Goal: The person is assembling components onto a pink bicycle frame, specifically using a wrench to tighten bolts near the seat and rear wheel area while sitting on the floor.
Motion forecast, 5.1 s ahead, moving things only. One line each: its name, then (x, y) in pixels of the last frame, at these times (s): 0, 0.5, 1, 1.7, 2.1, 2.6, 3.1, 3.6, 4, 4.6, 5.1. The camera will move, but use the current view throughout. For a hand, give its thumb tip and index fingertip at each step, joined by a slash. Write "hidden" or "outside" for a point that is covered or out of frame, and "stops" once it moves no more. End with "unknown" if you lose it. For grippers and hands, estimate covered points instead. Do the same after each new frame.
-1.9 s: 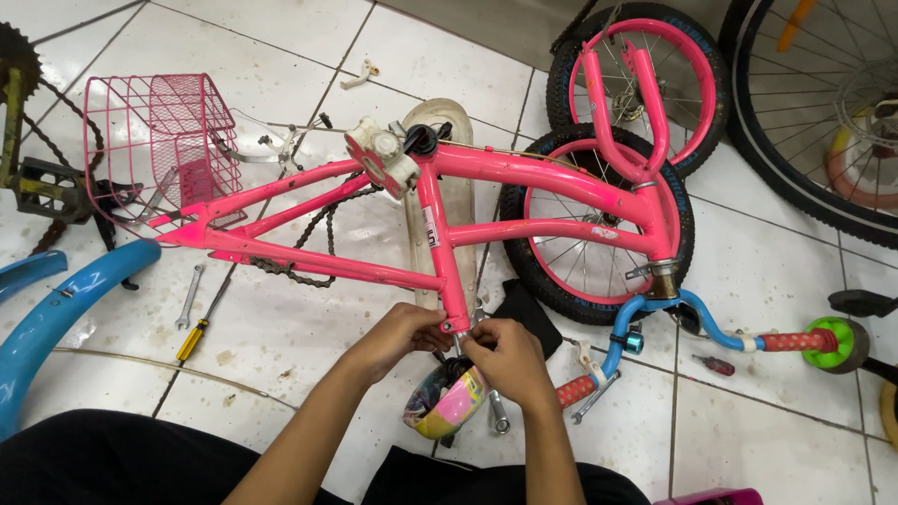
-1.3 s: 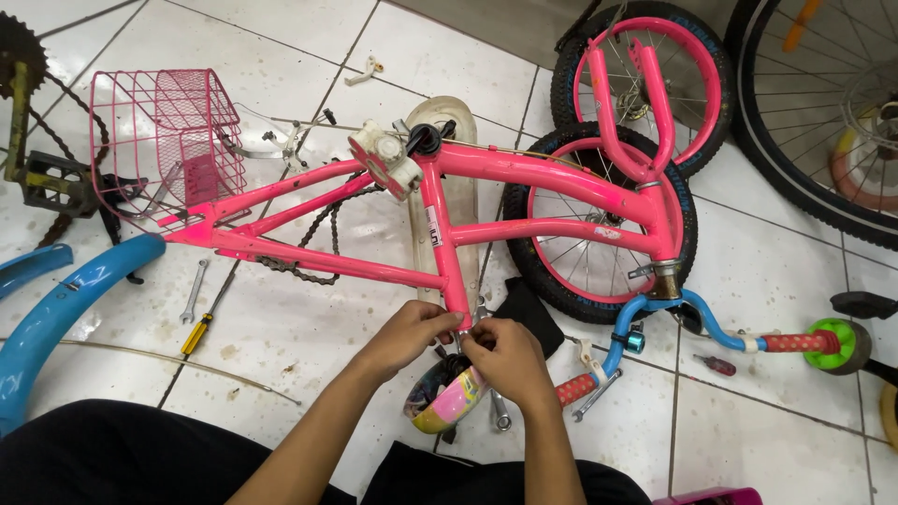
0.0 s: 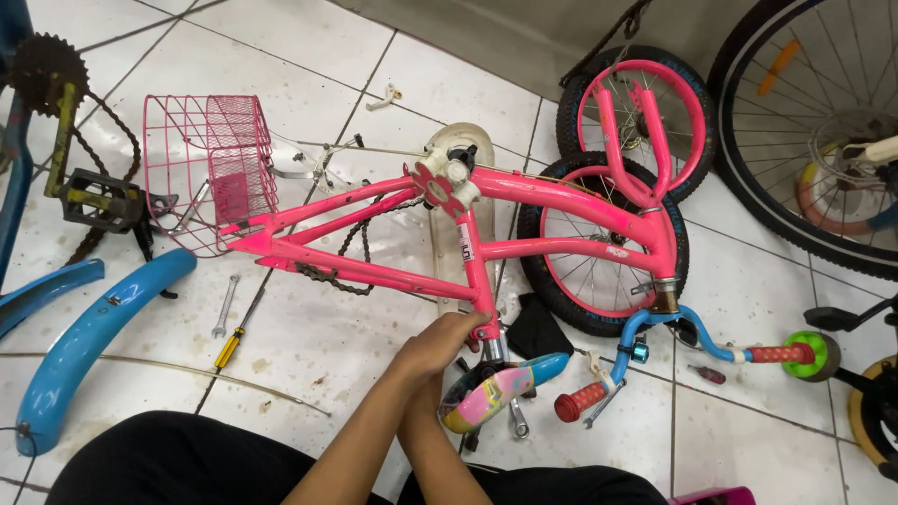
left hand: (490, 318)/(484, 341) (484, 319)/(486, 342) (466, 305)/(479, 338) (472, 308)/(480, 342) stops
right hand: (312, 491)/(345, 460) (412, 447)/(406, 439) (500, 330)/(502, 314) (486, 348)/(484, 325) (477, 348)/(477, 337) (482, 349)/(477, 332) (485, 346)/(476, 333) (477, 345)/(479, 332) (477, 345)/(475, 331) (472, 337)/(478, 331) (474, 337)/(476, 329)

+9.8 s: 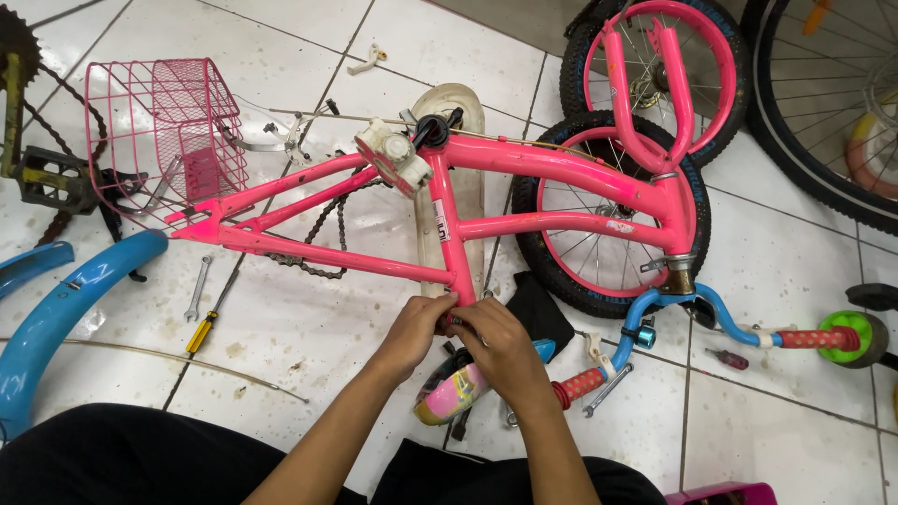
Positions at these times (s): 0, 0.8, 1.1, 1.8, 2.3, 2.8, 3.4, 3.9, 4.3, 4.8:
left hand: (458, 291)/(458, 325) (459, 292)/(458, 328) (460, 289)/(458, 327) (451, 306)/(462, 330) (450, 312)/(457, 336) (451, 308)/(463, 326) (452, 314)/(459, 334) (457, 311)/(461, 333) (442, 305)/(451, 325) (449, 313)/(460, 329)
right hand: (451, 326)/(445, 314) (450, 326)/(442, 318) (452, 324)/(447, 311) (450, 329)/(448, 316) (455, 323)/(442, 319) (456, 325)/(444, 320) (455, 323)/(441, 322) (456, 327)/(443, 325) (448, 346)/(444, 323) (453, 333)/(453, 318)

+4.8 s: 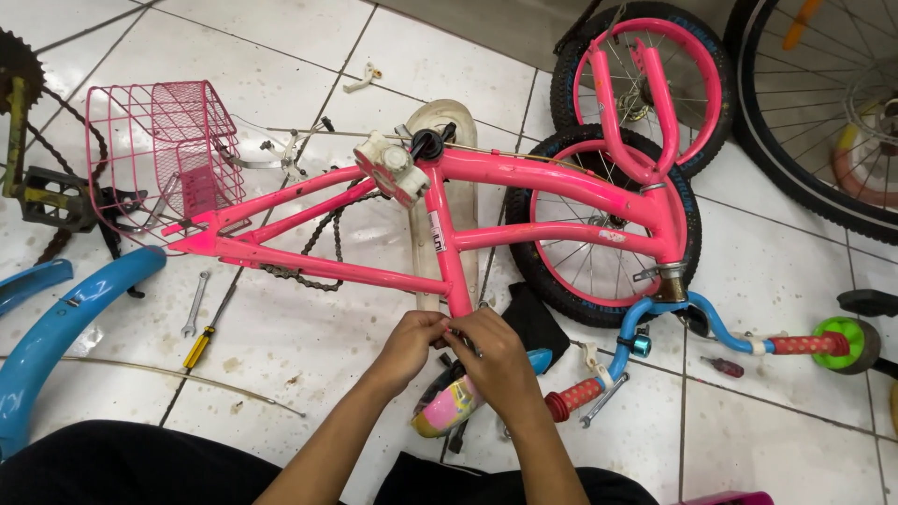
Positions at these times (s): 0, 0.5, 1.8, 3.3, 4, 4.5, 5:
long silver ring wrench: (505, 426) hidden hidden (548, 308) (526, 349) (521, 354) (498, 388)
left hand: (445, 324)/(456, 340) (445, 324)/(457, 342) (446, 315)/(455, 342) (453, 311)/(442, 345) (438, 300)/(445, 346) stops
right hand: (447, 343)/(447, 328) (441, 336)/(447, 323) (446, 342)/(445, 315) (544, 308)/(537, 305) (503, 353)/(489, 342) (496, 354)/(481, 345) (480, 383)/(469, 379)

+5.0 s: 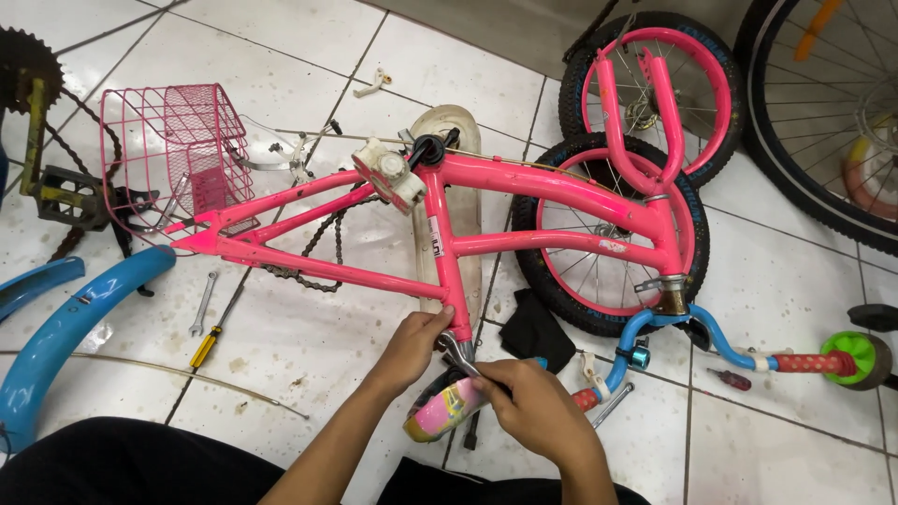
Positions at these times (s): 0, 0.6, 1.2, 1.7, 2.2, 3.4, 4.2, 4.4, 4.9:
long silver ring wrench: (502, 394) (533, 360) (526, 356) (509, 401) (495, 356) (492, 362) (523, 351) (569, 338) (567, 344)
left hand: (448, 309)/(451, 348) (446, 309)/(447, 348) (448, 311)/(448, 348) (442, 301)/(442, 344) (432, 296)/(448, 340) (443, 309)/(447, 348) (448, 311)/(446, 348) (466, 325)/(439, 354) (460, 340)/(446, 347)
right hand: (483, 388)/(473, 384) (493, 357)/(495, 346) (476, 349)/(495, 345) (466, 365)/(476, 377) (447, 357)/(446, 333) (447, 346)/(459, 340) (461, 343)/(482, 316) (540, 320)/(533, 311) (548, 329)/(540, 313)

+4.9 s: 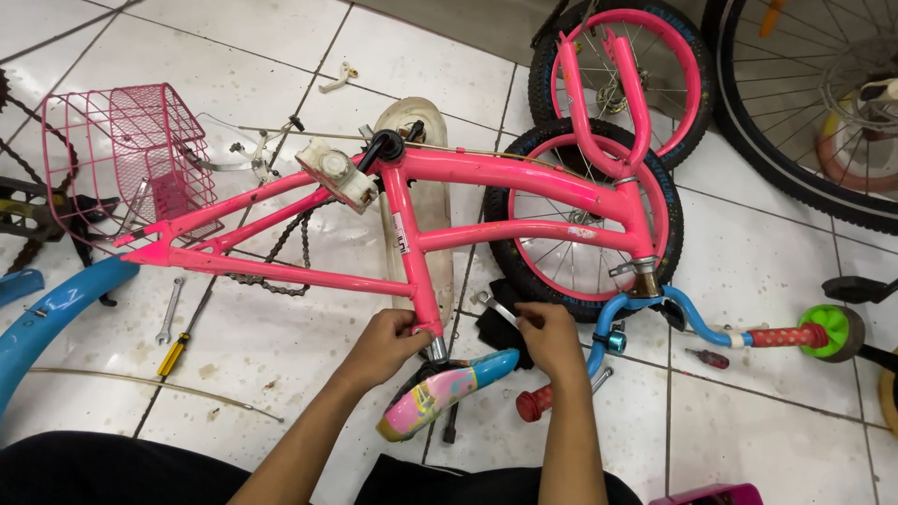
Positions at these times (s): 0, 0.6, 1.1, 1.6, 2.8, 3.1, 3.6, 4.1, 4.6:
long silver ring wrench: (540, 337) (521, 333) stops
dark three-way socket wrench: (452, 422) (452, 422) (452, 422) (452, 422) (528, 321) (538, 300) (538, 324) (536, 305) (529, 300)
left hand: (432, 339)/(418, 347) (414, 310)/(420, 347) (414, 309)/(414, 349) (418, 308)/(413, 348) (432, 338)/(417, 350) (432, 340)/(417, 352) (433, 340)/(415, 352) (435, 340)/(421, 352) (424, 317)/(423, 346)
right hand: (523, 322)/(515, 307) (412, 349)/(407, 336) (408, 354)/(413, 335) (416, 350)/(418, 338) (543, 310)/(545, 306) (599, 283)/(582, 286) (545, 307)/(543, 305) (546, 318)/(544, 274) (520, 321)/(517, 279)

